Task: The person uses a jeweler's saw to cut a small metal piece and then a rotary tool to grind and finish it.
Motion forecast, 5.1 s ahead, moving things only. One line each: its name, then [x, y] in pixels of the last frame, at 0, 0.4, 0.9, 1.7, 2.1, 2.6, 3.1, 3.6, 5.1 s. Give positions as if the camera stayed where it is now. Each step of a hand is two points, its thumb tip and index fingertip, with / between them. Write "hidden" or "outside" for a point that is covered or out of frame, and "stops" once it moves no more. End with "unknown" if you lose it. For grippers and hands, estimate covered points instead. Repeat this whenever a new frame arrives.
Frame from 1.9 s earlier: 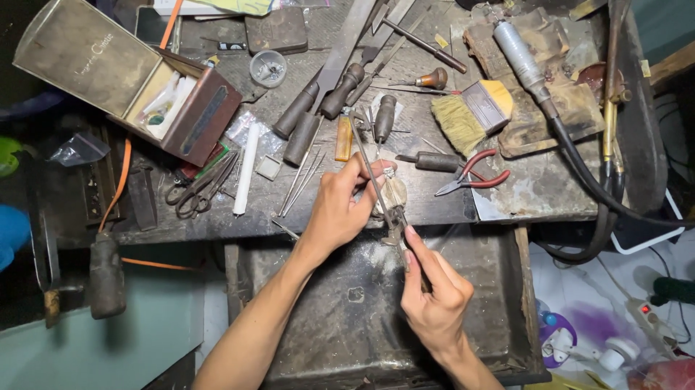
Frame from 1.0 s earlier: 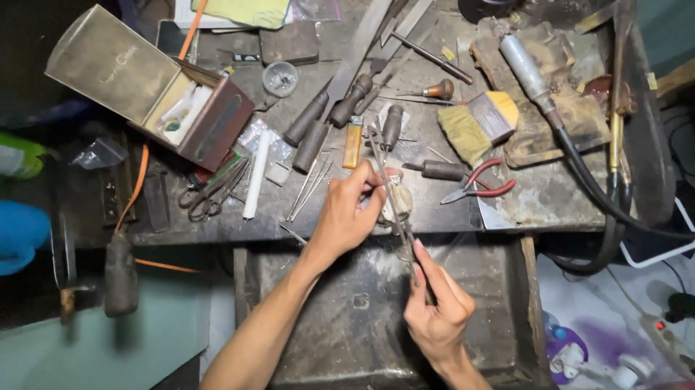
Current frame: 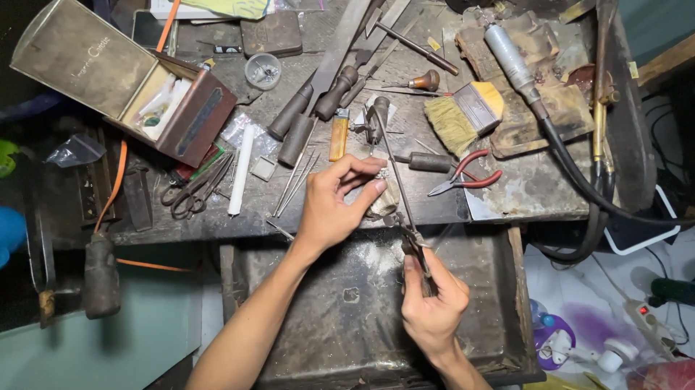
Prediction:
jeweler's saw: [408, 220] [414, 220] [411, 218] [415, 223] [413, 223] [414, 221] [410, 218] [390, 218] [406, 222]
left hand: [383, 185]/[378, 176] [378, 182]/[381, 173] [376, 180]/[377, 178] [377, 179]/[376, 181] [377, 180]/[375, 182] [379, 180]/[379, 158] [380, 185]/[365, 186] [376, 185]/[366, 193] [378, 184]/[373, 163]
right hand: [407, 261]/[406, 247] [409, 259]/[403, 250] [404, 260]/[410, 239] [407, 264]/[414, 244] [408, 264]/[411, 245] [410, 261]/[407, 248] [408, 255]/[416, 234] [399, 255]/[405, 231] [413, 260]/[419, 240]

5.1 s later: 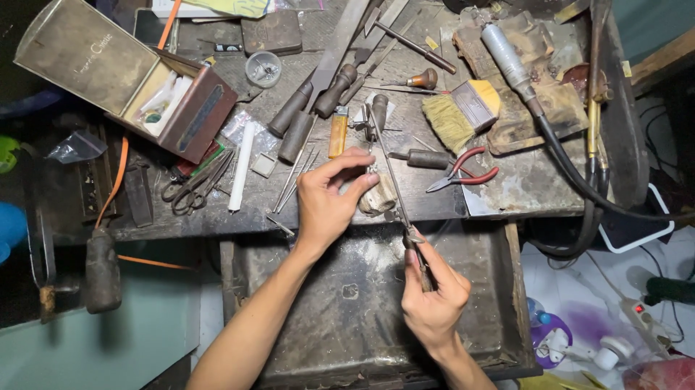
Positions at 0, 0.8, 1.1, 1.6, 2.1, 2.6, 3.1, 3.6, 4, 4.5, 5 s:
jeweler's saw: [404, 217] [405, 218] [406, 214] [399, 215] [401, 210] [402, 211] [403, 210] [390, 210] [401, 215] [405, 217] [400, 213]
left hand: [376, 179]/[372, 158] [375, 179]/[374, 166] [367, 182]/[372, 167] [366, 176]/[369, 177] [367, 177]/[368, 177] [367, 175]/[367, 176] [366, 175]/[367, 175] [364, 176]/[356, 186] [366, 177]/[367, 176] [377, 173]/[376, 168] [378, 176]/[375, 171]
right hand: [411, 254]/[418, 234] [404, 255]/[415, 235] [403, 251]/[404, 228] [398, 251]/[408, 229] [402, 246]/[405, 225] [403, 249]/[410, 226] [403, 246]/[408, 226] [401, 249]/[408, 226] [410, 253]/[418, 233] [406, 254]/[418, 236] [407, 247]/[415, 225]

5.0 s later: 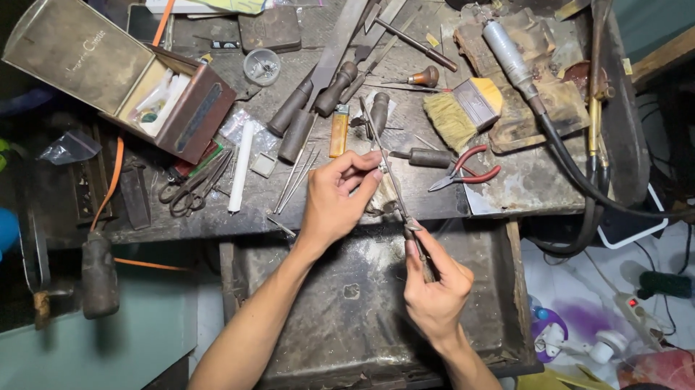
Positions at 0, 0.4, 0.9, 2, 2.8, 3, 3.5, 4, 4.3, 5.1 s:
jeweler's saw: [403, 213] [397, 211] [392, 213] [389, 215] [379, 221] [380, 221] [385, 222] [409, 220] [415, 223] [411, 217]
left hand: [380, 176]/[378, 171] [380, 175]/[375, 182] [374, 178]/[373, 182] [381, 177]/[376, 184] [379, 179]/[377, 163] [380, 177]/[378, 163] [377, 179]/[377, 155] [379, 173]/[376, 174] [370, 171]/[380, 163] [373, 175]/[375, 175]
right hand: [410, 247]/[418, 225] [407, 246]/[414, 223] [410, 245]/[412, 225] [408, 251]/[411, 232] [401, 251]/[401, 231] [400, 251]/[401, 230] [405, 254]/[405, 234] [411, 257]/[421, 236] [415, 261]/[413, 249] [405, 257]/[406, 235]

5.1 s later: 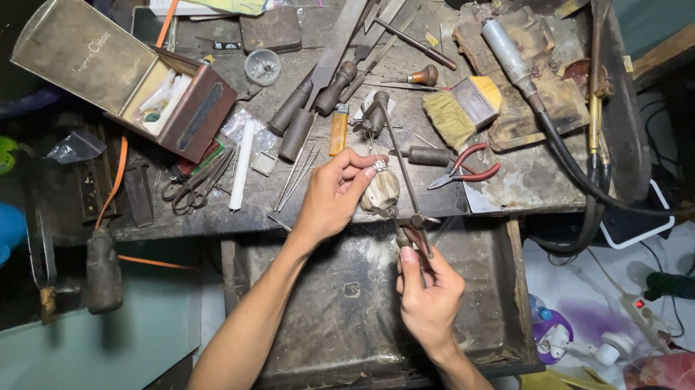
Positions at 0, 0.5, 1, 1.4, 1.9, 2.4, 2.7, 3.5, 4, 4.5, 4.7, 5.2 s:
jeweler's saw: [410, 214] [411, 223] [411, 221] [411, 222] [404, 218] [405, 218] [415, 217] [480, 184] [485, 122] [447, 101] stops
left hand: [372, 173]/[374, 173] [372, 172]/[372, 173] [374, 175]/[375, 157] [374, 177]/[371, 163] [372, 177]/[368, 165] [372, 178]/[366, 167] [372, 176]/[367, 165] [363, 169]/[375, 153] [372, 179]/[377, 164] [370, 180]/[372, 161] [369, 180]/[368, 155] [372, 181]/[367, 153]
right hand: [404, 254]/[405, 232] [403, 266]/[410, 244] [409, 261]/[407, 246] [410, 259]/[406, 244] [402, 253]/[401, 234] [404, 255]/[401, 237] [412, 255]/[419, 234] [506, 211]/[520, 194] [520, 142]/[534, 119] [471, 117]/[479, 96] [466, 122]/[475, 102] [493, 164]/[491, 166]

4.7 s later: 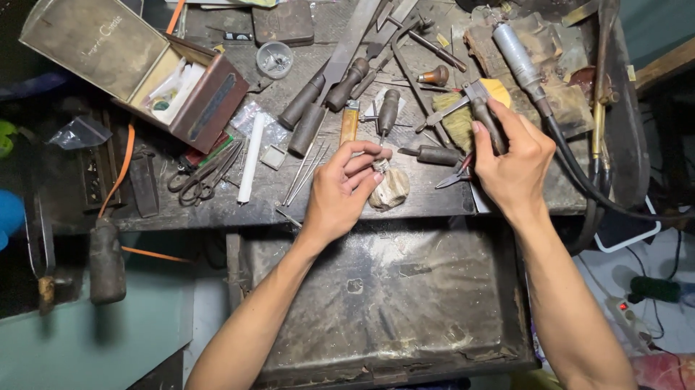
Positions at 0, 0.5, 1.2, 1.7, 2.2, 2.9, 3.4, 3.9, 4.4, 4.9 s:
small silver ring: [381, 165] [381, 165] [352, 178] stops
silver rotary tool handpiece: [519, 60] [519, 60] [519, 60] [519, 60] [519, 60] [523, 58] [545, 40] [533, 229] [541, 237] [519, 230]
left hand: [380, 176]/[380, 151] [382, 177]/[378, 149] [410, 241]/[385, 244] [415, 276]/[420, 287] [420, 273]/[428, 263] [398, 259]/[417, 232] [401, 263]/[415, 253] [405, 265]/[414, 247] [358, 232]/[352, 207] [256, 182]/[260, 173]
right hand: [476, 122]/[486, 102] [502, 164]/[500, 165] [444, 228]/[437, 224] [416, 253]/[393, 261] [425, 233]/[420, 231] [545, 91]/[546, 74] [543, 77]/[559, 84] [518, 236]/[549, 218] [556, 237]/[570, 226] [524, 228]/[535, 217]

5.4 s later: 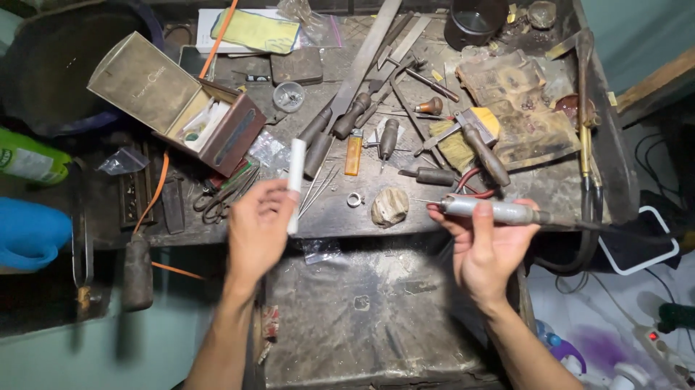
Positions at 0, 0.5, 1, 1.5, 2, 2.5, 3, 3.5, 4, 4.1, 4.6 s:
small silver ring: [354, 199] [354, 199] [354, 199] [373, 194] [392, 188] stops
silver rotary tool handpiece: [486, 210] [443, 216] [477, 193] [527, 153] [483, 172] [476, 184] [468, 182] [465, 179] stops
white wax candle: [294, 186] [361, 223] [276, 187] [246, 184] stops
left hand: [296, 199]/[290, 185] [358, 234]/[359, 219] [275, 199]/[271, 182] [355, 182]/[355, 158] [387, 193]/[390, 180] [389, 190]/[390, 185] stops
right hand: [487, 205]/[518, 203] [436, 208]/[471, 201] [472, 175]/[507, 177] [543, 137]/[564, 139] [522, 143]/[487, 163] [486, 150]/[469, 178] [473, 151]/[463, 177] [471, 147]/[462, 176] stops

